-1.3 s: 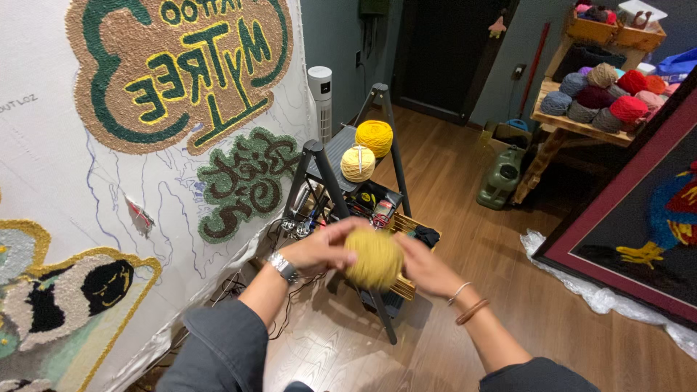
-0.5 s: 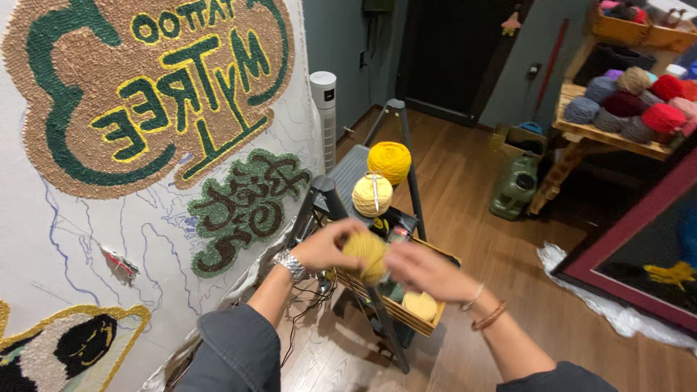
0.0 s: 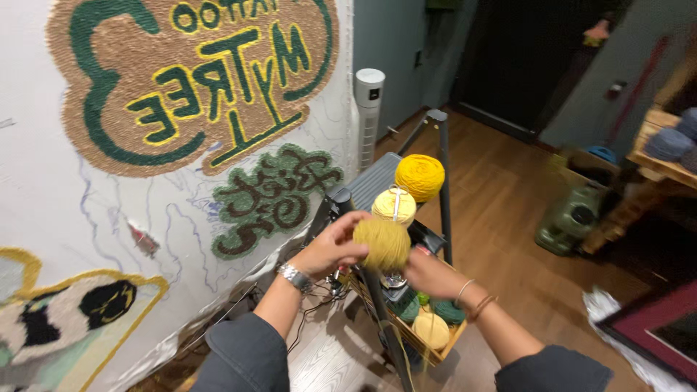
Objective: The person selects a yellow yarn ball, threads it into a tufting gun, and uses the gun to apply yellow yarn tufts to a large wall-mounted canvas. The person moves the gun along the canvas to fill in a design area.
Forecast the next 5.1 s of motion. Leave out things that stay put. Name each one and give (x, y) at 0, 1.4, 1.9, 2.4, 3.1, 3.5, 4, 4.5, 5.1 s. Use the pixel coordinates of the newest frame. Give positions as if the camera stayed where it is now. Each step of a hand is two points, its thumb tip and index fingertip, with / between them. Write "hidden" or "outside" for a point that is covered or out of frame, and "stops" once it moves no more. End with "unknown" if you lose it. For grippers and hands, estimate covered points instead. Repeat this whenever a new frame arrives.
mustard yarn ball: (381, 243) (415, 274) (431, 279) (443, 275) (443, 270) (443, 270) (438, 268) (438, 269) (453, 279)
left hand: (366, 251)/(372, 221) (395, 278)/(371, 268) (413, 281)/(389, 272) (423, 276)/(396, 266) (431, 274)/(401, 263) (429, 272)/(403, 263) (422, 270)/(395, 263) (421, 270)/(394, 263) (436, 277)/(412, 272)
right hand: (389, 262)/(382, 262) (436, 286)/(434, 280) (441, 268)/(431, 260) (451, 268)/(445, 258) (445, 266)/(441, 262) (449, 267)/(442, 263) (449, 265)/(442, 254) (449, 268)/(441, 251) (447, 300)/(432, 256)

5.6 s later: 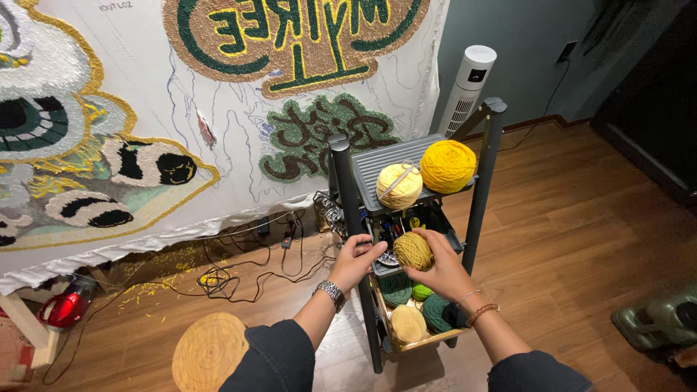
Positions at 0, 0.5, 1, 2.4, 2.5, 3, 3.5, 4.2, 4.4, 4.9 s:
mustard yarn ball: (413, 250) (427, 247) (435, 245) (419, 298) stops
large bright yellow yarn ball: (448, 166) (448, 166) (448, 166) (448, 166) (448, 166) (449, 161) (385, 141) (284, 178) (275, 184) (269, 246)
left hand: (384, 246)/(373, 239) (400, 243)/(388, 238) (407, 243)/(395, 239) (390, 262)/(387, 260) (397, 252)/(395, 249) (405, 222)/(405, 221) (370, 162)/(358, 148) (281, 192)/(271, 175) (290, 213)/(259, 176) (262, 251)/(261, 224)
right hand: (405, 269)/(415, 230) (421, 263)/(431, 225) (431, 261)/(440, 223) (427, 288)/(435, 268) (435, 262)/(443, 248) (436, 187)/(457, 166) (398, 183)/(405, 144) (387, 172)/(407, 154) (332, 175)/(340, 150) (284, 246)/(261, 205)

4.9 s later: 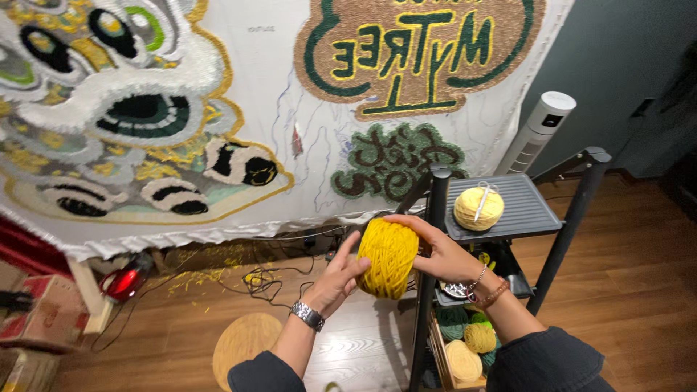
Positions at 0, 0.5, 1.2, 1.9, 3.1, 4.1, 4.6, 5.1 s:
large bright yellow yarn ball: (387, 257) (311, 270) (217, 259) (217, 245) (166, 213) (204, 215) (155, 213) (215, 191)
left hand: (368, 260)/(360, 234) (318, 282)/(304, 239) (226, 263)/(230, 242) (209, 250)/(229, 239) (149, 220)/(185, 210) (190, 210)/(203, 223) (135, 210)/(159, 211) (200, 191)/(220, 194)
right hand: (404, 259)/(388, 220) (326, 275)/(322, 259) (247, 247)/(252, 239) (250, 249)/(253, 249) (261, 224)/(261, 211) (279, 164)/(274, 173) (357, 155)/(357, 157) (308, 175)/(311, 186)

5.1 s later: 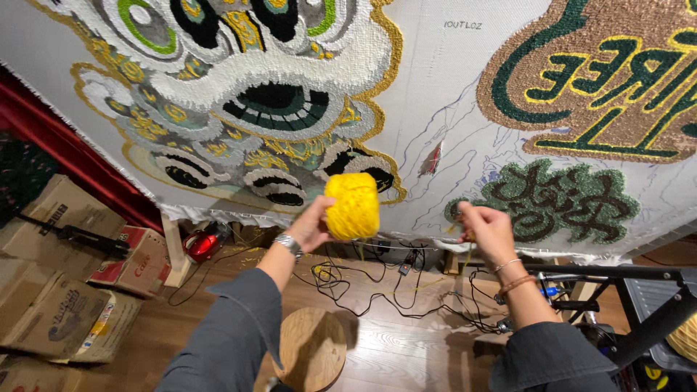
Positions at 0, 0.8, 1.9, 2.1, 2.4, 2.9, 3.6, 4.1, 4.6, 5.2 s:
large bright yellow yarn ball: (352, 206) (455, 301) (407, 355) (413, 355) stops
left hand: (334, 201)/(344, 200) (447, 296)/(442, 286) (404, 338)/(407, 329) (420, 343)/(426, 330) (446, 323)/(441, 321) (490, 325)/(507, 306) (516, 312)/(522, 314) (522, 304)/(515, 323) (515, 300)/(517, 312) (497, 306)/(495, 300)
right hand: (463, 206)/(459, 218) (458, 317)/(470, 304) (403, 360)/(427, 356) (437, 331)/(436, 327) (501, 342)/(502, 337) (529, 344)/(528, 339) (534, 332)/(532, 329) (529, 321)/(526, 318) (523, 314)/(522, 312) (506, 306)/(509, 305)

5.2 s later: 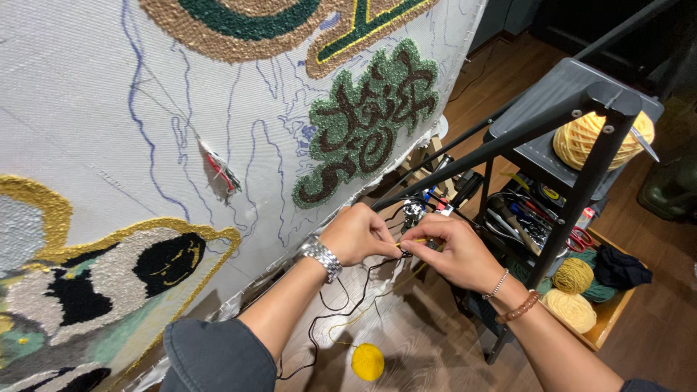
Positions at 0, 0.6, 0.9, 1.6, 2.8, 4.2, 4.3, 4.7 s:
wire threader with red and white tassel: (220, 170) (220, 170) (220, 170) (220, 170) hidden (376, 265) (379, 263) (380, 260)
left hand: (396, 254)/(388, 248) (388, 248)/(385, 252) (365, 240)/(361, 246) (316, 197)/(307, 198) (391, 214)/(392, 211) (427, 252)/(422, 246) (429, 251)/(424, 245) (431, 250)/(428, 243)
right hand: (405, 248)/(405, 242) (395, 243)/(393, 241) (387, 244)/(386, 243) (349, 198)/(347, 199) (467, 231)/(465, 231) (444, 254)/(442, 254) stops

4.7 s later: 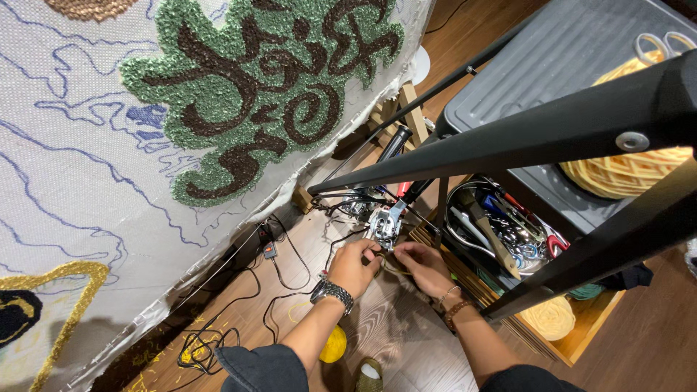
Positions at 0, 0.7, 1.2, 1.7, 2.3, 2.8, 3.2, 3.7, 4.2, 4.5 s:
wire threader with red and white tassel: (323, 263) (326, 258) (355, 251) hidden hidden (385, 197) hidden hidden hidden hidden
left hand: (378, 260)/(376, 249) (385, 253)/(385, 245) (371, 248)/(374, 247) (353, 239)/(363, 230) (369, 228)/(366, 212) (391, 244)/(393, 237) (381, 213)/(383, 211) (377, 209)/(382, 207) (381, 213)/(381, 211) (380, 219)/(375, 216)
right hand: (398, 254)/(395, 252) (395, 254)/(391, 249) (385, 260)/(390, 243) (394, 241)/(400, 231) (398, 237)/(400, 231) (386, 264)/(383, 262) (391, 239)/(386, 231) (391, 239)/(388, 233) (379, 242)/(386, 234) (377, 241)/(384, 241)

